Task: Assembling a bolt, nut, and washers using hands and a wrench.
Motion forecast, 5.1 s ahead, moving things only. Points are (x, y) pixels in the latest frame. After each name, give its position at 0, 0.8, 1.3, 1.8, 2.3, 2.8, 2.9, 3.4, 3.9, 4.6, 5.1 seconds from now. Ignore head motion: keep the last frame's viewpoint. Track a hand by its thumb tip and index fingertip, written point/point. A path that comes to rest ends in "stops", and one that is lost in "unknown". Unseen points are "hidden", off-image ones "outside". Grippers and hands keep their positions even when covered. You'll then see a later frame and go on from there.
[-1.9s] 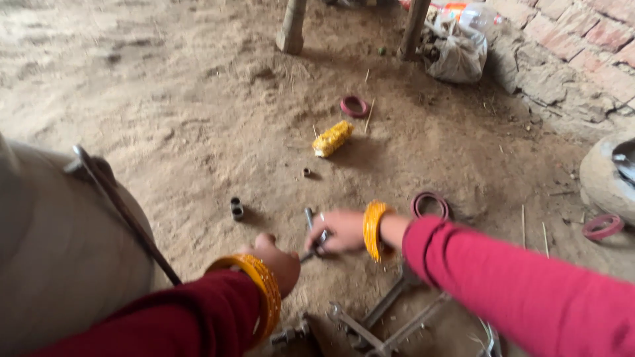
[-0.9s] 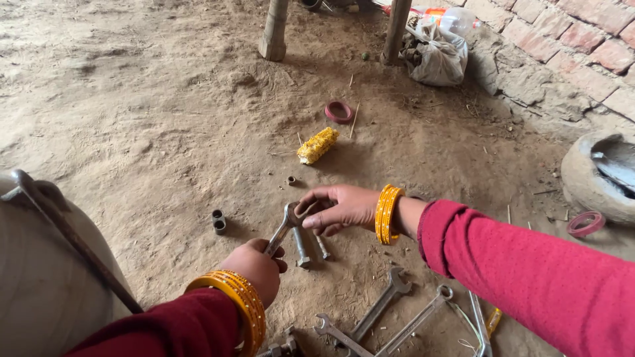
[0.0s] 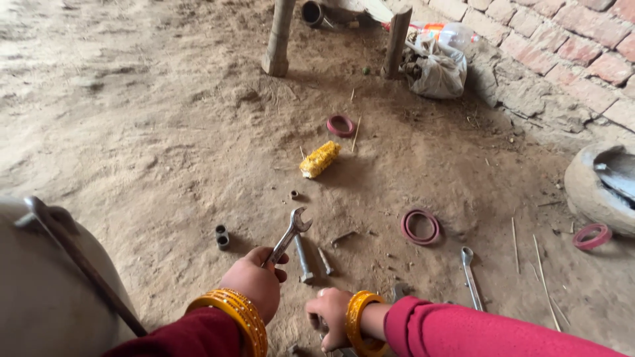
small open-end steel wrench: (285, 241) (267, 197) (323, 88) (258, 1) outside outside outside outside hidden hidden hidden
double open-end steel wrench: hidden (336, 243) (384, 70) outside outside outside outside outside outside outside outside
left hand: (272, 266)/(286, 263) (285, 232)/(271, 225) (341, 130)/(336, 121) (289, 55)/(292, 39) outside outside outside (41, 34)/(46, 13) outside (28, 28)/outside (34, 30)/(22, 2)
right hand: (327, 342)/(320, 322) (323, 192)/(327, 189) outside outside outside outside outside outside outside outside (55, 20)/outside

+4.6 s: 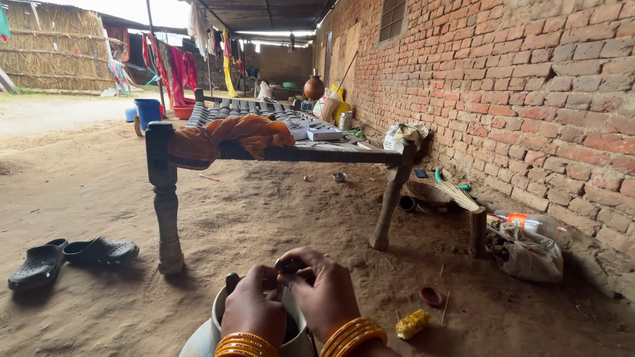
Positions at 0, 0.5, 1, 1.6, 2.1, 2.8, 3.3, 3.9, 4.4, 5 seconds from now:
double open-end steel wrench: (285, 273) (289, 297) (331, 354) outside hidden hidden hidden hidden hidden hidden
left hand: (278, 294)/(278, 274) (281, 296)/(277, 279) (355, 352)/(341, 321) outside outside outside outside outside outside outside
right hand: (283, 277)/(281, 265) (294, 300)/(283, 269) outside/(350, 319) outside outside outside outside outside outside outside

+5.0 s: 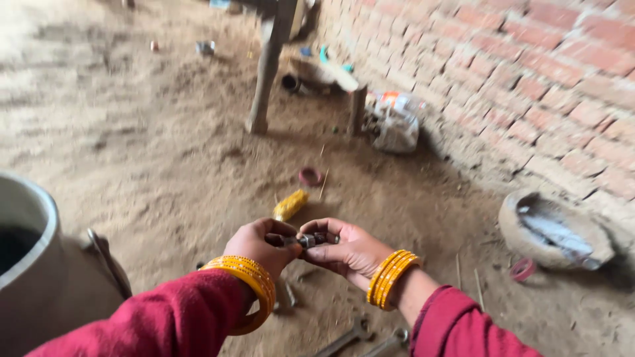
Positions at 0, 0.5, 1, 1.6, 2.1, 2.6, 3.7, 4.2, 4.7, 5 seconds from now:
dark threaded bolt with hex nut: (306, 240) (352, 151) (376, 101) (356, 108) (349, 127) (343, 133) (356, 137) (352, 133) (352, 131) (350, 139)
left hand: (299, 254)/(290, 237) (338, 160)/(334, 143) (343, 114)/(335, 98) (330, 102)/(325, 93) (337, 112)/(334, 107) (339, 127)/(334, 123) stops
right hand: (313, 248)/(307, 231) (387, 114)/(358, 138) (372, 97)/(360, 83) (355, 112)/(352, 94) (370, 120)/(356, 131) (365, 128)/(349, 127) (364, 134)/(354, 133) (368, 131)/(353, 125) (368, 131)/(360, 121) (370, 115)/(342, 141)

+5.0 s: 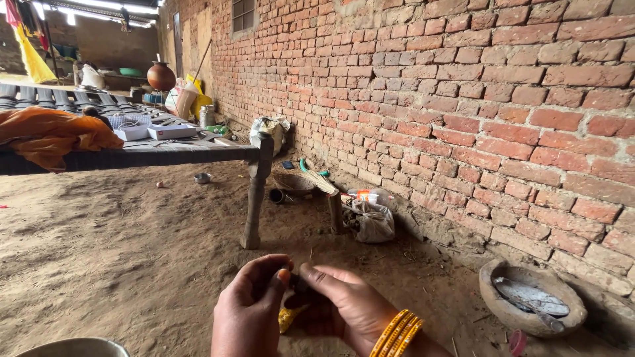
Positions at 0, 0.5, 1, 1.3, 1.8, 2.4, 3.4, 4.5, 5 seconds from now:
left hand: (286, 268)/(286, 263) (284, 264)/(285, 254) (285, 276)/(286, 264) (288, 282)/(288, 271) (292, 289)/(291, 274) (289, 289)/(289, 272) (287, 285)/(290, 269) stops
right hand: (306, 263)/(292, 284) (311, 266)/(292, 277) (319, 261)/(296, 289) (308, 294)/(306, 276) (322, 264)/(306, 286) (319, 266)/(303, 299) (323, 263)/(313, 279) stops

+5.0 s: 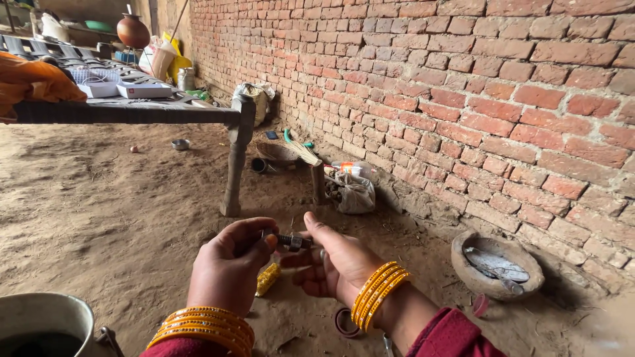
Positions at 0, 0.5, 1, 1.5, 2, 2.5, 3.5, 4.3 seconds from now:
right hand: (307, 221)/(294, 237) (311, 219)/(300, 238) (308, 225)/(300, 230) (315, 222)/(307, 225) (311, 230)/(309, 224) (306, 237)/(303, 226) (303, 240)/(294, 238) (312, 227)/(300, 232)

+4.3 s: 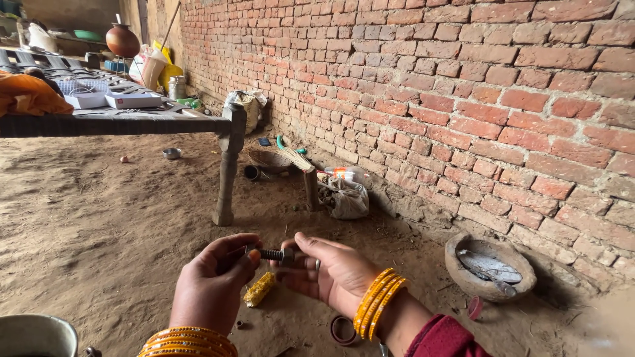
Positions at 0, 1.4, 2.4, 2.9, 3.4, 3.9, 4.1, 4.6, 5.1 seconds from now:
right hand: (300, 235)/(288, 241) (298, 243)/(289, 251) (292, 237)/(286, 252) (285, 263)/(286, 251) (299, 227)/(290, 254) (290, 243)/(286, 262) (297, 249)/(287, 250) (297, 247)/(291, 246) (284, 252)/(282, 248)

